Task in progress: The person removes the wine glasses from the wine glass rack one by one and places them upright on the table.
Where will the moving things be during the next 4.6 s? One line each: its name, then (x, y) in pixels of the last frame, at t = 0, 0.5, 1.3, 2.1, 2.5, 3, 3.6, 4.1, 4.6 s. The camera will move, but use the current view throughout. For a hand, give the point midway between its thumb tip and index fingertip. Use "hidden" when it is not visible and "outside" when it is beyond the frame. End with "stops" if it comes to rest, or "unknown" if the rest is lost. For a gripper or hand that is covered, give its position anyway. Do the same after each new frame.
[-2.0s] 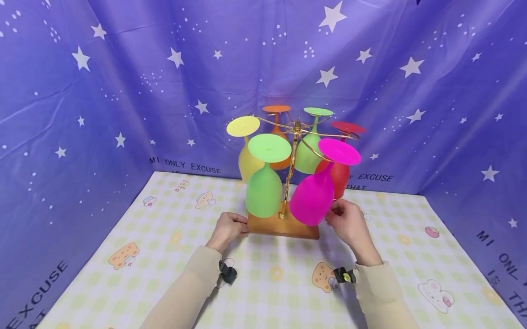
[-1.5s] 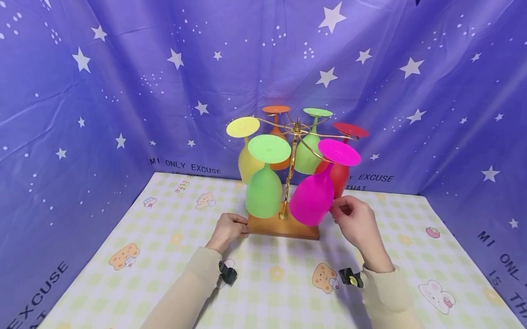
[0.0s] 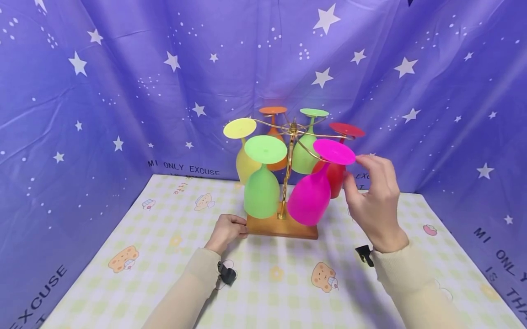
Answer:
magenta wine glass: (315, 187) (315, 187) (314, 189) (305, 187) (302, 184) (304, 179) (307, 175) (314, 177) (323, 185)
right hand: (362, 164) (354, 159) (352, 160) (338, 157) (333, 153) (336, 144) (337, 138) (349, 142) (364, 152)

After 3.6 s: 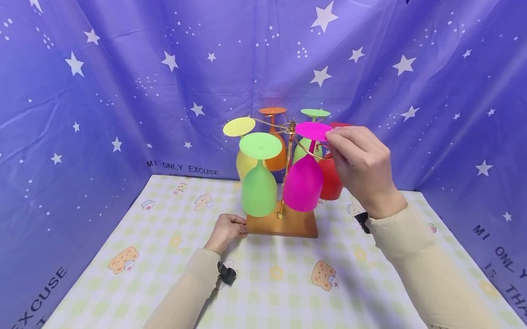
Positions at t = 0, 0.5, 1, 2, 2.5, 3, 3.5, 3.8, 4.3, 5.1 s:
magenta wine glass: (306, 174) (313, 176) (322, 184) (319, 209) (310, 220) (301, 229) (294, 236) (290, 236) (285, 236) (280, 233)
left hand: (253, 228) (253, 228) (253, 228) (253, 228) (253, 227) (253, 225) (253, 219) (249, 214) (218, 191) (262, 233)
right hand: (336, 137) (348, 140) (363, 150) (371, 178) (360, 191) (348, 201) (340, 210) (336, 213) (331, 214) (326, 217)

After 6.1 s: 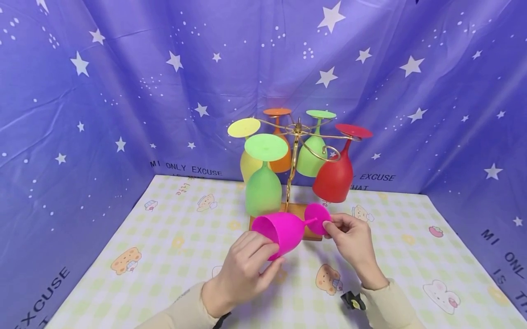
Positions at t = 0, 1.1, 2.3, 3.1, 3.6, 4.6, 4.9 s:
magenta wine glass: (287, 230) (284, 227) (260, 233) (239, 228) (224, 223) (208, 190) (205, 185)
left hand: (288, 255) (285, 251) (268, 252) (246, 242) (231, 235) (215, 195) (211, 187)
right hand: (333, 222) (335, 222) (330, 221) (325, 227) (326, 231) stops

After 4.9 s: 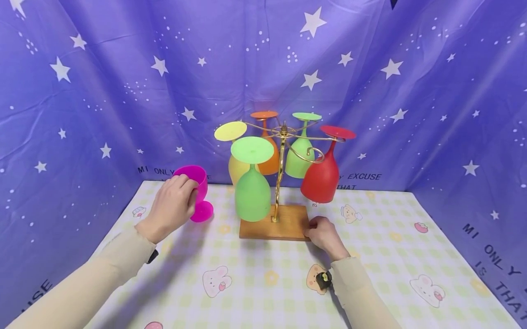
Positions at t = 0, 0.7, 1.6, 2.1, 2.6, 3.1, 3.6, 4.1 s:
magenta wine glass: (193, 189) (185, 183) (175, 179) stops
left hand: (199, 191) (193, 180) (183, 173) (184, 174) (184, 172) (184, 171) (188, 169) (206, 183)

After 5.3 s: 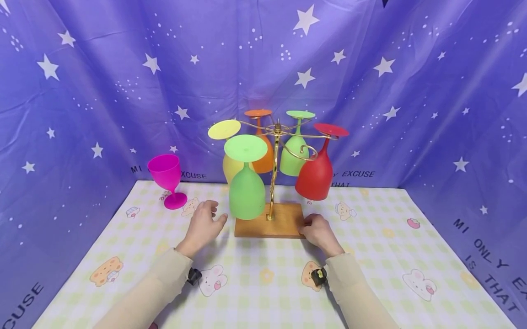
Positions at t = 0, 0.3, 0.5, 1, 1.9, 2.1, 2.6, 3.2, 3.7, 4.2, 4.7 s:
left hand: (228, 210) (232, 217) (233, 218) (234, 221) (243, 227) stops
right hand: (310, 229) (310, 229) (310, 229) (310, 229) (310, 229) (310, 229) (310, 228) (326, 212) (348, 176) (359, 146) (356, 131)

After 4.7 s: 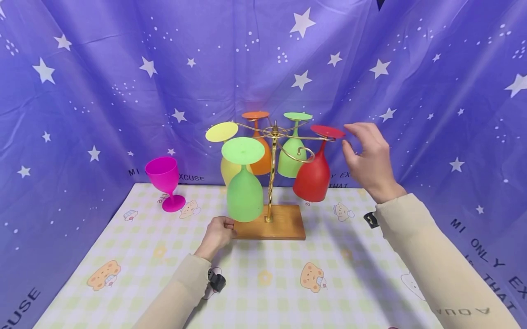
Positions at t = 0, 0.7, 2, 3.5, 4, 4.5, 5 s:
red wine glass: (315, 169) (314, 170) (314, 171) (306, 159) (307, 158) (312, 157) (315, 162)
right hand: (353, 133) (346, 134) (351, 136) (334, 118) (335, 117) (343, 117) (350, 126)

